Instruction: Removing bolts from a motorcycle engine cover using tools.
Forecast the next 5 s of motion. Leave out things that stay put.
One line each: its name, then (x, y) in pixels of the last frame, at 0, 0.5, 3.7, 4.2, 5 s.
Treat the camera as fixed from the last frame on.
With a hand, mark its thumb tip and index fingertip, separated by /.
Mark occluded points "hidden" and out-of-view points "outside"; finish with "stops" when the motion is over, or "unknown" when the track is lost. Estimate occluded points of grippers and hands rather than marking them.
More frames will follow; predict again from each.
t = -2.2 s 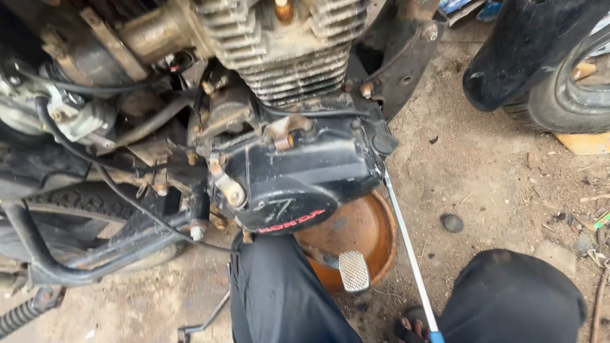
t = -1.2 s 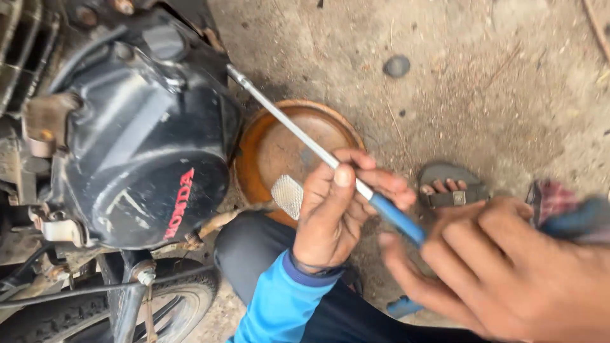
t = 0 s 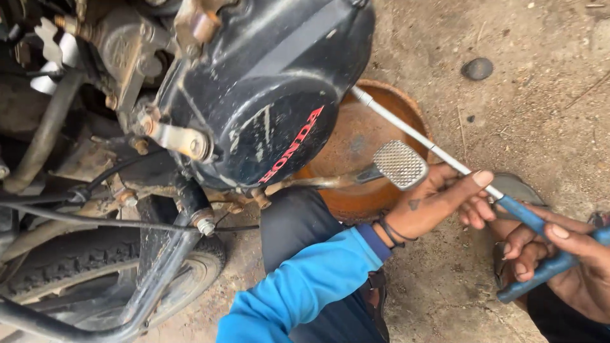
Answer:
blue T-handle socket wrench: (462, 170) (470, 164) hidden (440, 280) (244, 282)
left hand: (482, 180)/(488, 202) (486, 170)/(488, 193) (549, 259)/(544, 242) outside (233, 261)/(269, 272)
right hand: (547, 228)/(503, 210) (559, 220)/(509, 211) unknown

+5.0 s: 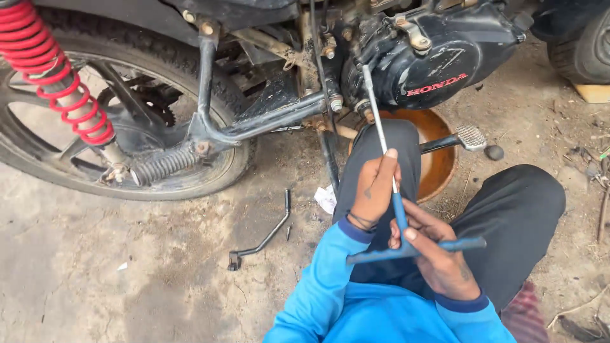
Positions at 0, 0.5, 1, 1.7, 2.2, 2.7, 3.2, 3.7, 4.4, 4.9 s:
blue T-handle socket wrench: (391, 171) (388, 164) (390, 154) (404, 152) (385, 152) (356, 153) (403, 174) (401, 195) (392, 190) (391, 196)
left hand: (392, 154)/(397, 180) (387, 143)/(393, 171) (429, 253)/(405, 241) (447, 244)/(427, 244) (438, 237)/(417, 249) unknown
right hand: (406, 234)/(394, 199) (417, 214)/(391, 191) (442, 190)/(418, 184) (529, 170)/(505, 205) (507, 153)/(495, 195) (353, 264)/(357, 262) (403, 236)/(401, 211) (431, 246)/(418, 240) (422, 233)/(424, 222) (408, 235)/(406, 228)

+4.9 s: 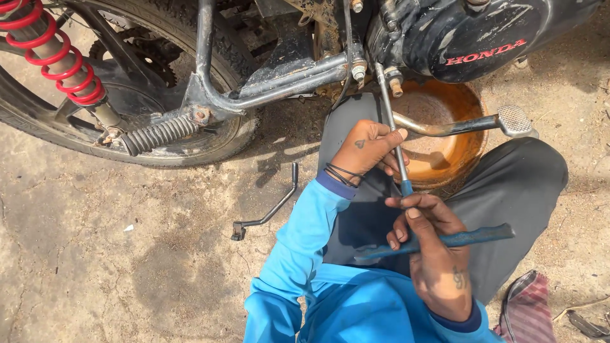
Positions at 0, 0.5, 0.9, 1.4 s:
blue T-handle socket wrench: (401, 165) (405, 161) (404, 153) (399, 152)
left hand: (402, 131)/(403, 146) (442, 262)/(416, 263) (441, 252)/(413, 252) (465, 242)/(466, 227)
right hand: (416, 210)/(414, 202) (523, 201)/(500, 177) (569, 183)/(513, 212) (349, 245)/(369, 238)

